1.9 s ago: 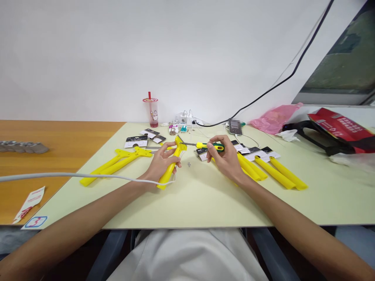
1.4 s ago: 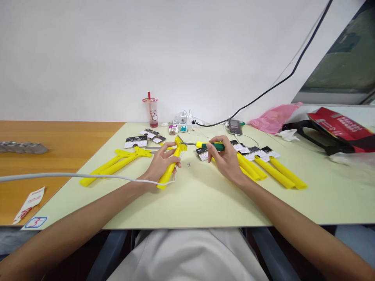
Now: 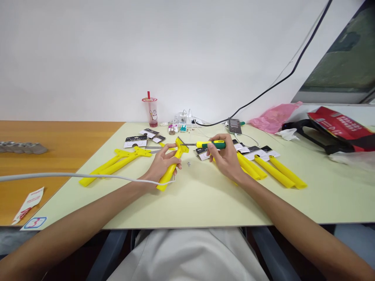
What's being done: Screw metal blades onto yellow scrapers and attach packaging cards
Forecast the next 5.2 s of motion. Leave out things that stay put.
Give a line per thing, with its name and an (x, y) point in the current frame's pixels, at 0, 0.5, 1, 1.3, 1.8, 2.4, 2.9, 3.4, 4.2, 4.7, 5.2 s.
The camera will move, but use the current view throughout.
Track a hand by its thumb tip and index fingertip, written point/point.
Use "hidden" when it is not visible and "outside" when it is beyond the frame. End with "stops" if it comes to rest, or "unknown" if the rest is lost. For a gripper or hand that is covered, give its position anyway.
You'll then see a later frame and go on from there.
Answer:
yellow scraper with metal blade: (172, 164) (172, 163) (172, 162) (171, 162) (171, 162) (172, 162) (169, 157) (169, 157) (169, 160) stops
left hand: (184, 160)/(177, 147) (184, 159)/(177, 146) (183, 158)/(176, 145) (183, 158)/(176, 145) (181, 157)/(175, 145) (182, 156)/(176, 143) (177, 151)/(173, 136) (179, 153)/(176, 138) (178, 153)/(173, 144) (180, 155)/(179, 148) (180, 156)/(178, 148)
right hand: (208, 144)/(212, 141) (203, 147)/(211, 147) (204, 148)/(211, 145) (203, 150)/(210, 147) (201, 149)/(208, 150) (207, 145)/(211, 144) (204, 146)/(209, 144) (201, 147)/(206, 146) (213, 140)/(216, 139) stops

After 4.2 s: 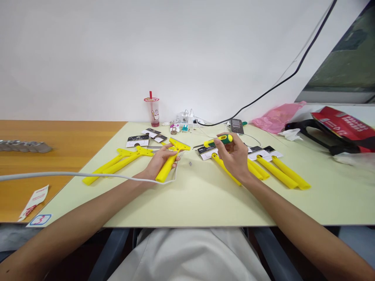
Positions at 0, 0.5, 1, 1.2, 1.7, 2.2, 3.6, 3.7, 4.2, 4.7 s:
green and yellow screwdriver: (213, 143) (211, 143) (210, 143) (210, 144) (210, 144) (209, 145) (210, 145) (210, 144) (206, 146) (203, 148)
left hand: (179, 153)/(174, 144) (181, 155)/(181, 148) (181, 156)/(180, 148) (181, 155)/(180, 147) (182, 156)/(179, 148) (181, 155)/(179, 147) (183, 157)/(179, 146) (184, 158)/(179, 147) (182, 157)/(177, 147) (182, 156)/(176, 146)
right hand: (214, 140)/(217, 138) (214, 141)/(217, 139) (212, 142)/(215, 140) (212, 142)/(216, 140) (212, 142)/(215, 140) (210, 144)/(214, 140) (211, 141)/(215, 142) (211, 141)/(215, 140) (207, 148)/(209, 139) (205, 147)/(207, 144)

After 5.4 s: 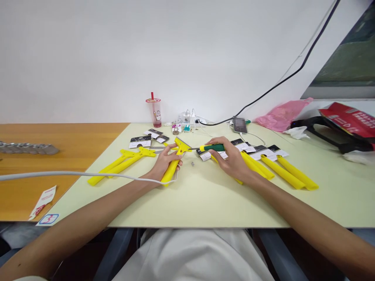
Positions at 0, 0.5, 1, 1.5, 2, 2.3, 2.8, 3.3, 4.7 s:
right hand: (210, 151)/(209, 144) (212, 149)/(212, 144) (215, 151)/(213, 145) (215, 147)/(215, 141) (215, 148)/(215, 143) (215, 147)/(215, 142) (217, 146)/(217, 140) (214, 143)/(216, 141) (212, 148)/(213, 140)

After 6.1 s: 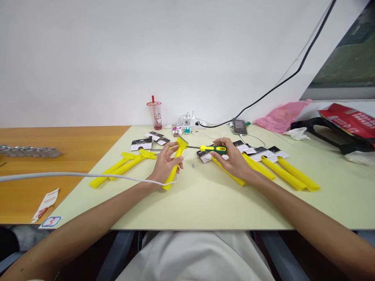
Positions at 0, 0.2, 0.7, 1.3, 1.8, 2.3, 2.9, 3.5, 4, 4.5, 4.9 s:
right hand: (211, 152)/(214, 143) (213, 147)/(216, 141) (209, 151)/(215, 149) (211, 147)/(214, 151) (209, 151)/(215, 149) (211, 150)/(216, 145) (212, 147)/(216, 147) (211, 149)/(214, 147) (211, 154)/(212, 149) stops

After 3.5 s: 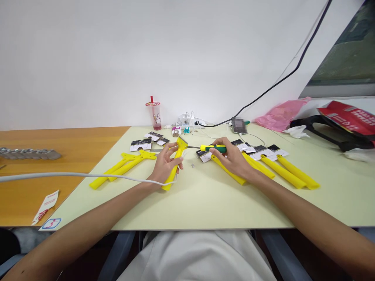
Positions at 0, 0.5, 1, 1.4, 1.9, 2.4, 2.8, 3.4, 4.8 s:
right hand: (210, 148)/(213, 146) (211, 153)/(211, 148) (210, 149)/(212, 146) (209, 150)/(210, 145) (209, 151)/(210, 145) (209, 148)/(209, 149) (208, 153)/(209, 148) (205, 157)/(208, 151) (206, 154)/(212, 153)

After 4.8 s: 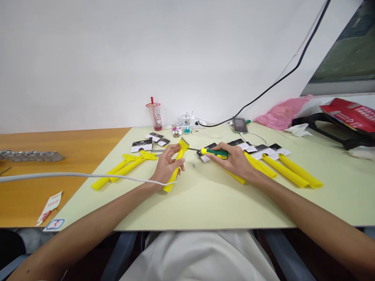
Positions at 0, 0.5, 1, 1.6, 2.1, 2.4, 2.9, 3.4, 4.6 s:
yellow scraper with metal blade: (176, 165) (176, 165) (176, 166) (176, 166) (177, 165) (170, 157) (176, 157) (174, 122) (197, 84)
green and yellow screwdriver: (209, 152) (209, 152) (209, 152) (209, 153) (209, 152) (214, 146) (220, 138) (205, 90) (240, 34)
black and white packaging card: (142, 145) (142, 145) (142, 145) (142, 145) (142, 145) (142, 145) (142, 145) hidden (151, 111)
left hand: (188, 159)/(181, 147) (188, 159)/(182, 147) (188, 158)/(181, 147) (188, 159)/(181, 148) (189, 158)/(182, 146) (179, 147)/(171, 138) (183, 150)/(179, 140) (185, 116)/(180, 110) (147, 113)/(142, 115)
right hand: (207, 154)/(212, 153) (207, 151)/(213, 156) (208, 155)/(212, 154) (207, 152)/(214, 157) (207, 153)/(213, 155) (212, 146)/(217, 151) (220, 135)/(216, 139) (189, 107)/(206, 109) (210, 37)/(217, 60)

